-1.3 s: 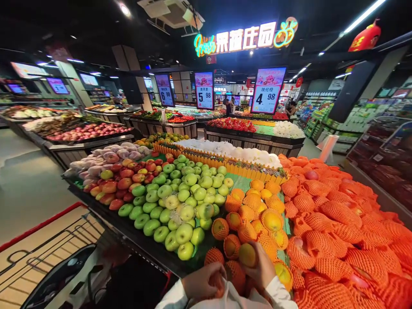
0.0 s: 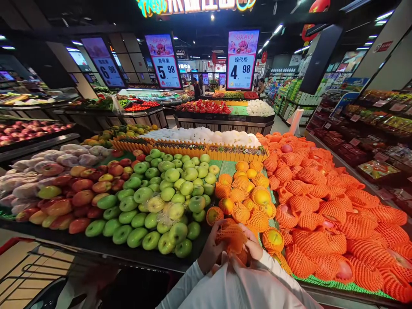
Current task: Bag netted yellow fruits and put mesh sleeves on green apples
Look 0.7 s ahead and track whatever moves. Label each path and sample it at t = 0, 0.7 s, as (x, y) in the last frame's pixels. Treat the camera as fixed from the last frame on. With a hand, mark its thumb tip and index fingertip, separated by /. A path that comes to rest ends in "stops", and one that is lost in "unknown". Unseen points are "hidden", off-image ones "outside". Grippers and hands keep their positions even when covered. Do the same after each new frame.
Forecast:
orange foam mesh sleeve: (232, 238) (243, 234)
yellow-orange citrus fruit: (230, 232) (242, 231)
left hand: (231, 239)/(227, 222) (235, 225)/(231, 221)
right hand: (237, 233)/(233, 231) (250, 225)/(251, 228)

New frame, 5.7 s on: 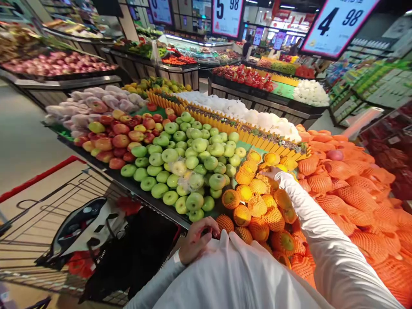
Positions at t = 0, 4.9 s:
left hand: (212, 233)/(217, 233) (150, 246)/(150, 241)

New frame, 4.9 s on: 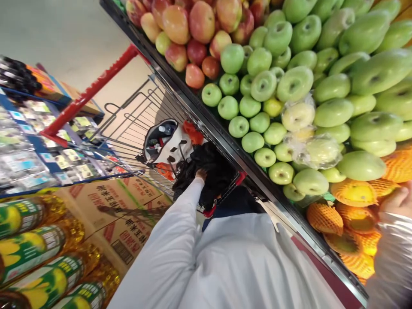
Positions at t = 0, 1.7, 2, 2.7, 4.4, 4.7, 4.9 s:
orange foam mesh sleeve: hidden (217, 193) (223, 197) (263, 225) outside outside outside
left hand: (214, 179)/(213, 175) (215, 189)/(213, 188) unknown

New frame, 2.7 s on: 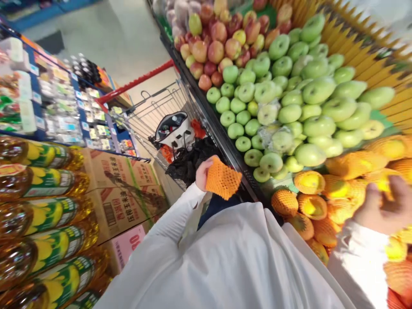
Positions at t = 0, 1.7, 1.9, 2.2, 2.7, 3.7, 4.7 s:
orange foam mesh sleeve: (223, 179) (376, 219) (410, 208) outside outside (392, 287) (348, 260)
yellow-orange citrus fruit: hidden hidden hidden hidden outside (337, 233) (339, 224)
left hand: (213, 163)/(215, 166) (335, 220)/(314, 219) (329, 215)/(315, 215) (321, 206)/(313, 213) (336, 211)/(341, 217) (345, 235)/(335, 233) (330, 208)/(330, 215)
right hand: (362, 186)/(385, 178) outside/(388, 217) outside outside outside outside (378, 236)/(366, 244)

